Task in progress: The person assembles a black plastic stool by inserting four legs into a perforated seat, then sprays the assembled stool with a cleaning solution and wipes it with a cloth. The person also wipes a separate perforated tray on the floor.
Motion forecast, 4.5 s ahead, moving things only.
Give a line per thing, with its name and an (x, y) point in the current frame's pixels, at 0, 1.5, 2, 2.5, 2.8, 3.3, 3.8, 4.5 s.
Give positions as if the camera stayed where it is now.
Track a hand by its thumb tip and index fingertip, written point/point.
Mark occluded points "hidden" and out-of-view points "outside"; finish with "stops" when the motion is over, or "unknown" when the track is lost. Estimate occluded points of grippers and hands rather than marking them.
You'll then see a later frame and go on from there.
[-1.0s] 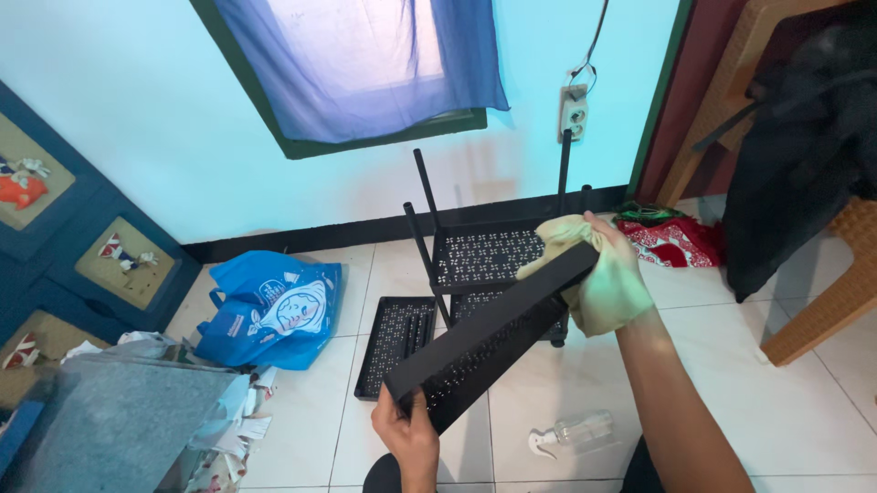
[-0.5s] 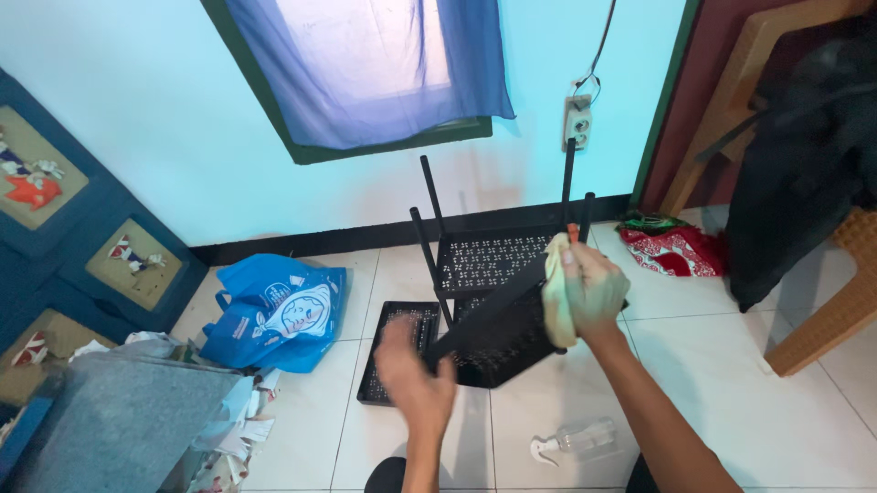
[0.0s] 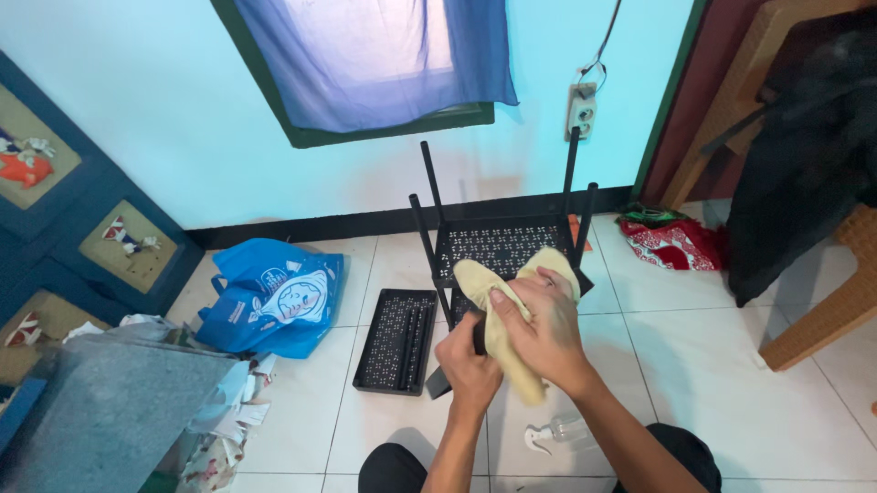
black perforated plastic tray: (504, 329) (520, 347) (522, 338) (519, 343) (520, 325) (494, 320) (508, 309) (465, 282)
yellow cleaning cloth: (510, 312) (554, 336) (481, 318) (590, 312) (629, 284) (596, 282) (606, 330) (535, 447)
left hand: (504, 326)/(489, 320) (493, 346)/(474, 327) (462, 349)/(459, 342) (463, 367)/(472, 348) (447, 358)/(448, 350) (421, 350)/(422, 344) (433, 353)/(446, 351) (409, 338)/(436, 323)
right hand: (493, 297)/(499, 305) (556, 292)/(560, 295) (489, 333)/(488, 320) (599, 276)/(597, 279) (658, 247)/(628, 243) (628, 247)/(618, 245) (583, 303)/(569, 293) (533, 455)/(535, 436)

